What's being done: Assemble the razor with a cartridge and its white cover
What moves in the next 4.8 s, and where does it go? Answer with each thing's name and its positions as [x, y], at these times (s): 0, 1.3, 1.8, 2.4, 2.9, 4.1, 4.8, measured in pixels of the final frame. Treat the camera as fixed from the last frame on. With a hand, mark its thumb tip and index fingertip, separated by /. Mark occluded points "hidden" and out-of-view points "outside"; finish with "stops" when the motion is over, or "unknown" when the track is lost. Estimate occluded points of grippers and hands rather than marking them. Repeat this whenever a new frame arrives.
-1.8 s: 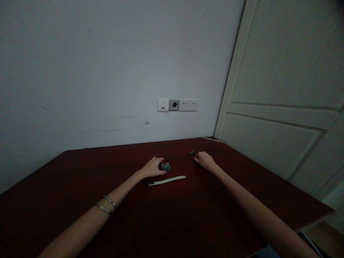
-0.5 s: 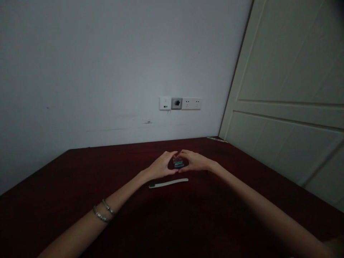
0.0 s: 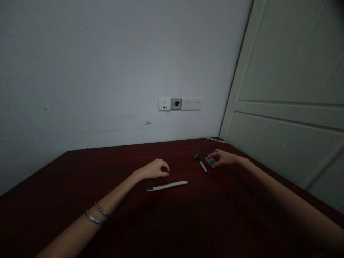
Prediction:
white toothbrush: [168, 186] [175, 182] [187, 166] [207, 164] [208, 164] [209, 168] [209, 168]
left hand: [168, 175]/[170, 173] [175, 185]/[175, 185] [185, 169]/[186, 168] [182, 171]/[179, 169] [181, 173]/[178, 171] [175, 172]/[176, 168] [143, 167]/[141, 163]
right hand: [213, 167]/[208, 158] [187, 187]/[189, 185] [193, 177]/[197, 182] [210, 171]/[214, 177] [212, 169]/[215, 173] [221, 168]/[210, 157] [191, 157]/[185, 150]

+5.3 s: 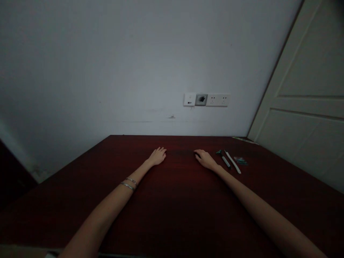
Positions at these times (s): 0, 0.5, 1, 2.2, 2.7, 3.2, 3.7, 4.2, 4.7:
gray and black razor handle: [225, 161] [225, 161] [225, 161] [224, 158] [225, 158] [212, 144] [193, 145] [181, 153] [175, 159]
dark green razor cartridge: [219, 152] [219, 152] [219, 152] [219, 151] [219, 151] [209, 133] [188, 135] [179, 141] [175, 148]
left hand: [166, 154]/[166, 151] [166, 154]/[166, 151] [166, 154]/[166, 150] [165, 153]/[166, 150] [165, 153]/[166, 150] [174, 145]/[175, 145] [194, 143]/[190, 150] [182, 149]/[180, 153] [176, 156]/[174, 157]
right hand: [197, 155]/[194, 152] [197, 156]/[195, 153] [197, 156]/[195, 153] [224, 160]/[228, 160] [224, 160]/[226, 159] [211, 145]/[215, 149] [193, 148]/[197, 149] [190, 151]/[195, 154] [225, 155]/[228, 158]

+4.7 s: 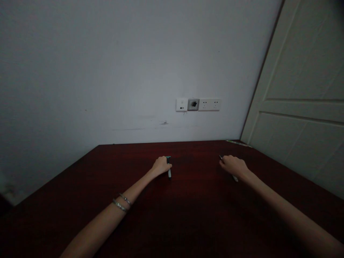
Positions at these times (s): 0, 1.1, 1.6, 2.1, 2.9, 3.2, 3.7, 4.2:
white toothbrush: [228, 168] [227, 167] [194, 171] [183, 175] stops
dark green razor cartridge: [168, 157] [173, 161] stops
left hand: [170, 166]/[167, 167] [174, 164]/[169, 169] [172, 162]/[168, 168] [170, 162]/[166, 168] [173, 169]/[171, 168] [174, 167]/[170, 168] [189, 158]/[188, 165] [197, 163]/[195, 169]
right hand: [220, 162]/[224, 165] [226, 168]/[230, 170] [194, 171]/[198, 174] [181, 174]/[185, 177] [180, 175]/[184, 178] [183, 168]/[188, 170] [243, 170]/[238, 159] [241, 170]/[235, 159]

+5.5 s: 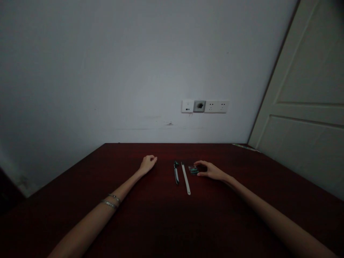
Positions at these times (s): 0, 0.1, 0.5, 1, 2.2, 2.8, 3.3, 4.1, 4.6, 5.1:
gray and black razor handle: [176, 174] [176, 174] [176, 174] [176, 174] [176, 174] [176, 174] [178, 175] [187, 157] [187, 156] [189, 158]
dark green razor cartridge: [176, 163] [176, 163] [176, 163] [176, 163] [176, 163] [176, 163] [177, 163] [184, 141] [184, 141] [187, 143]
left hand: [157, 157]/[156, 163] [157, 157]/[157, 163] [161, 157]/[160, 162] [159, 157]/[158, 157] [161, 154]/[160, 156] [179, 170]/[173, 169] [178, 172]/[176, 171] [186, 154]/[183, 161] [187, 154]/[184, 161] [175, 149]/[179, 155]
right hand: [198, 175]/[194, 165] [198, 175]/[195, 165] [199, 176]/[196, 165] [214, 162]/[211, 157] [219, 164]/[214, 161] [219, 164]/[214, 161] [219, 164]/[214, 161] [188, 167]/[184, 156] [188, 164]/[186, 151] [187, 167]/[185, 152]

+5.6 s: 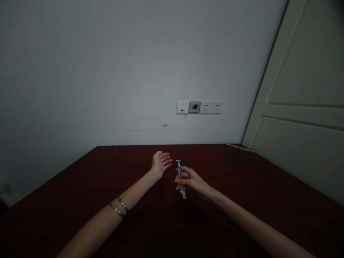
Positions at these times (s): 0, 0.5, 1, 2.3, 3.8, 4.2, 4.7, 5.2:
gray and black razor handle: [180, 177] [180, 186] [183, 187] [186, 184] [186, 159] [183, 159] [173, 151] [172, 152]
dark green razor cartridge: [178, 161] [175, 166] [177, 167] [171, 171] [165, 173] stops
left hand: [162, 152]/[168, 154] [170, 154]/[183, 160] [171, 156]/[184, 162] [167, 158]/[180, 163] [176, 159]/[177, 155] [187, 165]/[187, 160] [177, 153]/[177, 151] [176, 152]/[175, 152]
right hand: [176, 181]/[176, 171] [178, 174]/[177, 178] [182, 168]/[179, 183] [183, 168]/[180, 178] [184, 154]/[185, 153] [181, 157]/[183, 155] [183, 169]/[180, 164] [180, 181]/[178, 168]

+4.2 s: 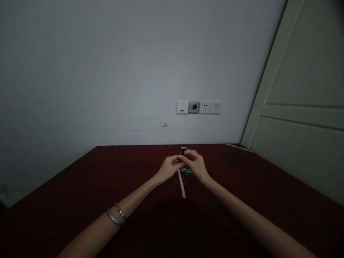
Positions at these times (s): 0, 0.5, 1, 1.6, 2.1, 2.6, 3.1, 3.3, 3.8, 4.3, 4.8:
white toothbrush: [181, 181] [181, 181] [181, 181] [191, 155] [192, 151] [191, 152] [188, 154] [195, 153] [190, 151] [191, 153] [194, 151]
gray and black razor handle: [183, 159] [173, 151] [172, 152] [171, 158] stops
left hand: [187, 165]/[187, 160] [177, 153]/[177, 151] [176, 152]/[175, 152] [175, 160]/[174, 156] [173, 162]/[174, 160] stops
right hand: [181, 157]/[182, 155] [183, 169]/[180, 164] [180, 180]/[178, 168] [193, 158]/[188, 152] [200, 155]/[190, 150] [198, 156]/[190, 150] [198, 157]/[190, 152] [201, 156]/[193, 151] stops

